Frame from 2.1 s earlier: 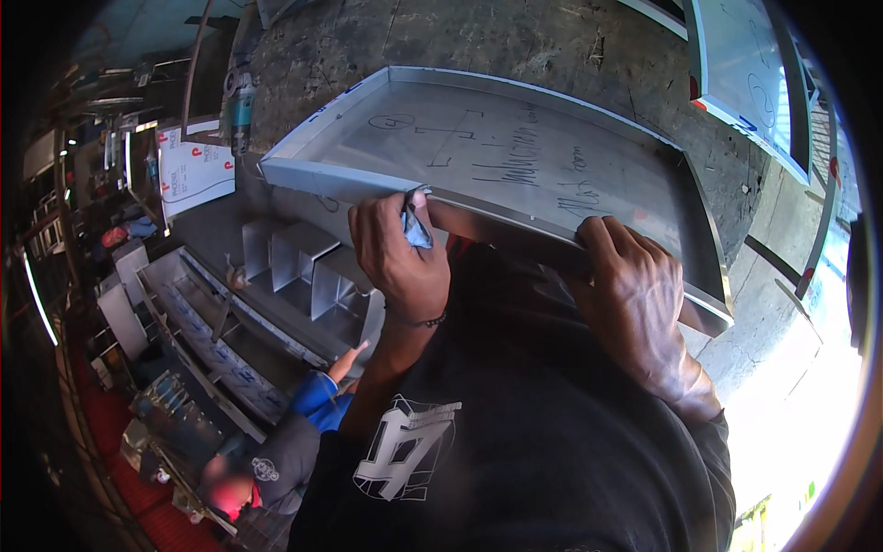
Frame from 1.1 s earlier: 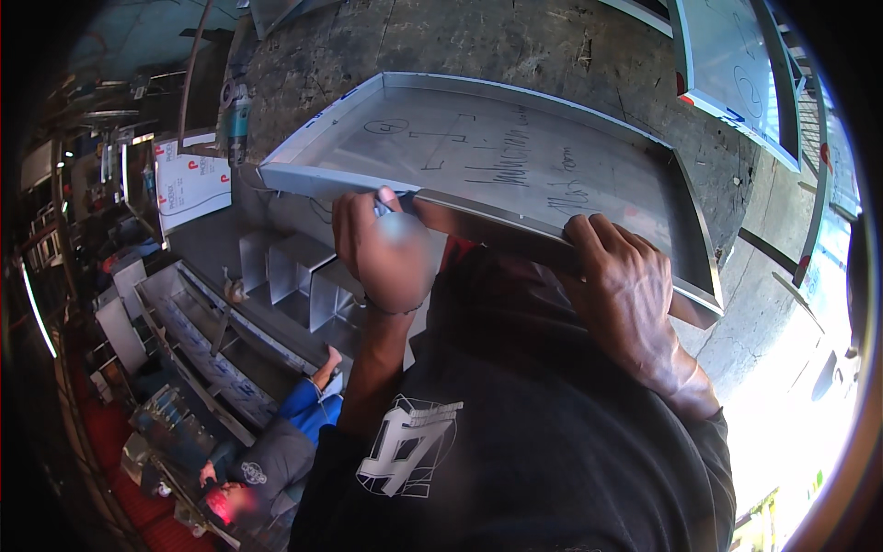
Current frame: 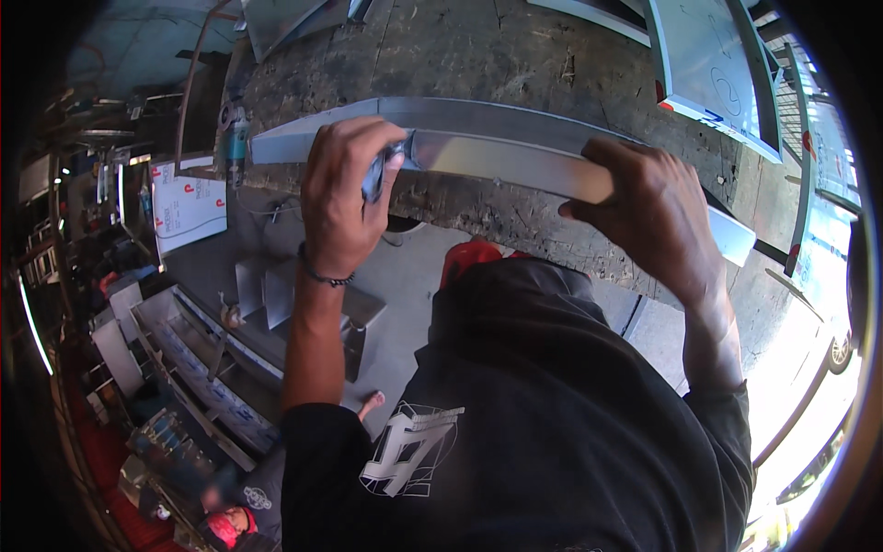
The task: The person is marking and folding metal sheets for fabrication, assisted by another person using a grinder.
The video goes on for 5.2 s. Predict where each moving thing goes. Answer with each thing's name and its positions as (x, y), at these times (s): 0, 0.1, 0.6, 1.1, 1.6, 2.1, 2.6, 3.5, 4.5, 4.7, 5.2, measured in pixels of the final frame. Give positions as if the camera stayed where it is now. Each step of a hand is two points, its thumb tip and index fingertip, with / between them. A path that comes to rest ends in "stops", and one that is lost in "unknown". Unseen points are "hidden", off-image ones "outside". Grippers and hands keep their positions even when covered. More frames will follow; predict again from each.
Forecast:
stainless steel tray with folded edges: (497, 149) (502, 132) (513, 85) (495, 74) (490, 64) (486, 61) (496, 60) (524, 71) (509, 67) (498, 65) (487, 58)
crumpled wad of blue protective film: (378, 168) (376, 135) (398, 74) (404, 40) (418, 25) (406, 11) (429, 19) (397, 29) (259, 51) (235, 65) (340, 31)
left hand: (386, 144)/(383, 121) (398, 133)/(425, 112) (430, 70)/(436, 64) (435, 37)/(440, 33) (447, 48)/(456, 32) (441, 26)/(440, 19) (465, 13)/(443, 4) (415, 7)/(388, 14) (283, 24)/(271, 42) (256, 31)/(253, 53) (351, 5)/(348, 11)
right hand: (578, 198)/(597, 168) (587, 184)/(599, 141) (590, 113)/(607, 55) (526, 84)/(575, 36) (525, 80)/(580, 37) (523, 81)/(580, 34) (517, 75)/(573, 32) (501, 75)/(552, 35) (507, 67)/(557, 24) stops

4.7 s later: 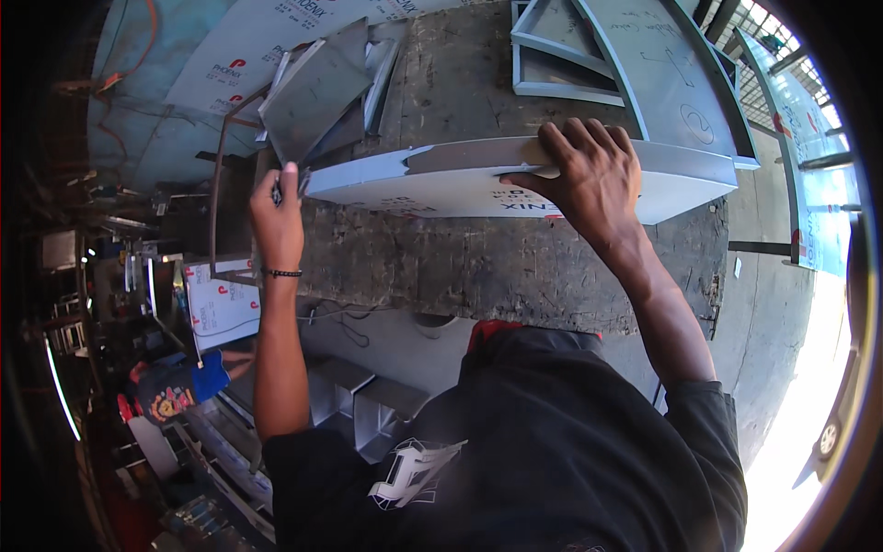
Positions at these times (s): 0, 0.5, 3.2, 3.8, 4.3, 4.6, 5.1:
stainless steel tray with folded edges: (508, 179) (498, 175) (493, 249) (493, 258) (509, 281) (513, 290) (515, 294)
crumpled wad of blue protective film: (280, 192) (373, 165) hidden hidden hidden hidden hidden
strip of blue protective film: hidden hidden (431, 256) (420, 270) (432, 321) (448, 346) (445, 348)
left hand: (295, 160)/(294, 180) (379, 140)/(376, 144) (410, 284)/(403, 273) (402, 265)/(399, 257) (437, 322)/(427, 308) (444, 350)/(441, 335) (458, 349)/(445, 343)
right hand: (515, 180)/(545, 129) (512, 179)/(549, 130) (544, 282)/(562, 248) (540, 299)/(558, 269) (533, 352)/(558, 325) (532, 370)/(557, 349) (534, 374)/(558, 357)

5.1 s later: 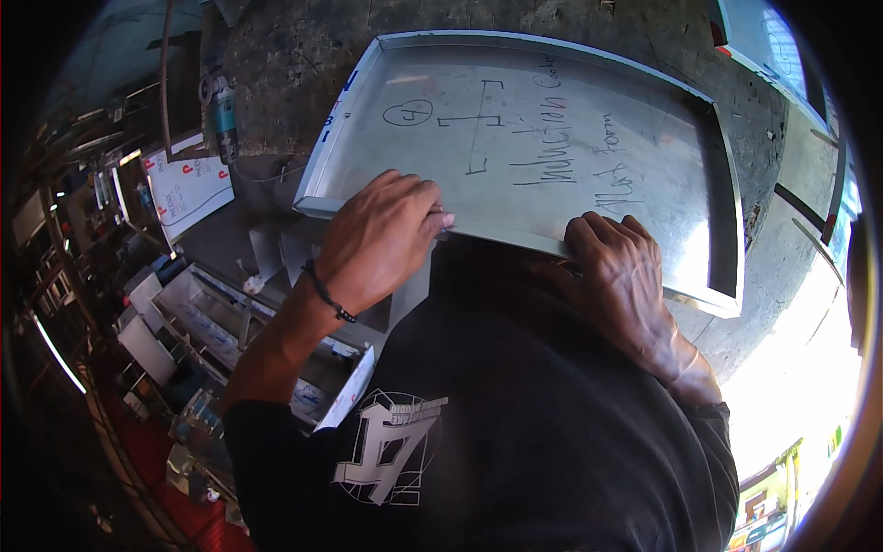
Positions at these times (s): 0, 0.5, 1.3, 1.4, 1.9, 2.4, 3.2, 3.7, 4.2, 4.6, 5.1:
stainless steel tray with folded edges: (531, 149) (531, 147) (526, 144) (527, 144) (531, 144) (535, 144) (519, 134) (499, 119) (505, 118) (518, 117) (523, 114)
strip of blue protective film: (425, 216) (421, 217) hidden hidden hidden hidden (336, 181) (351, 164) (375, 162) (370, 154) (373, 149)
left hand: (444, 218)/(425, 208) (414, 212)/(402, 206) (429, 228)/(423, 208) (423, 226)/(423, 207) (438, 210)/(427, 204) (451, 206)/(428, 203) (312, 178)/(301, 188) (345, 168)/(327, 157) (364, 158)/(348, 158) (352, 131)/(340, 129) (367, 120)/(350, 134)
right hand: (546, 264)/(582, 248) (548, 262)/(584, 248) (560, 260)/(595, 247) (561, 258)/(594, 246) (557, 256)/(595, 244) (556, 257)/(593, 244) (565, 237)/(605, 221) (589, 212)/(636, 193) (585, 205)/(636, 192) (579, 202)/(632, 186) (579, 188)/(629, 175)

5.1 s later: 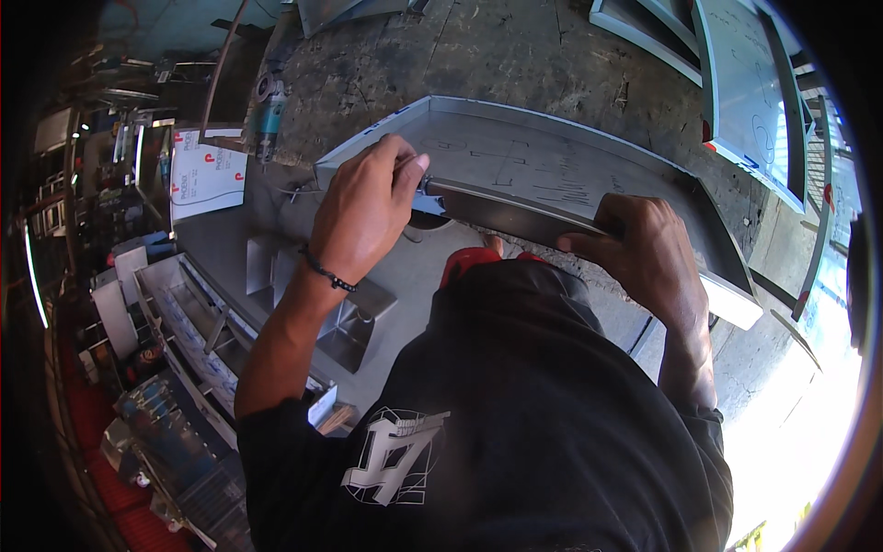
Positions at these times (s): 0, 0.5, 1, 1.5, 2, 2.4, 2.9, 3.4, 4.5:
stainless steel tray with folded edges: (538, 179) (536, 171) (541, 160) (520, 143) (528, 89) (568, 82) (599, 71) (626, 87) (566, 81)
strip of blue protective film: (421, 179) (424, 159) (379, 166) (339, 174) hidden hidden hidden hidden hidden
left hand: (426, 154)/(406, 162) (445, 150)/(413, 157) (394, 128)/(378, 137) (359, 147)/(351, 171) (360, 205)/(362, 219) (387, 209)/(392, 224) (401, 206)/(408, 221) (440, 197)/(440, 205) (455, 28)/(458, 7)
right hand: (570, 241)/(611, 236) (570, 226)/(617, 223) (576, 203)/(622, 208) (585, 170)/(637, 188) (640, 59)/(660, 80) (680, 42)/(702, 71) (708, 51)/(721, 73) (739, 85)/(743, 85) (507, 58)/(539, 24)

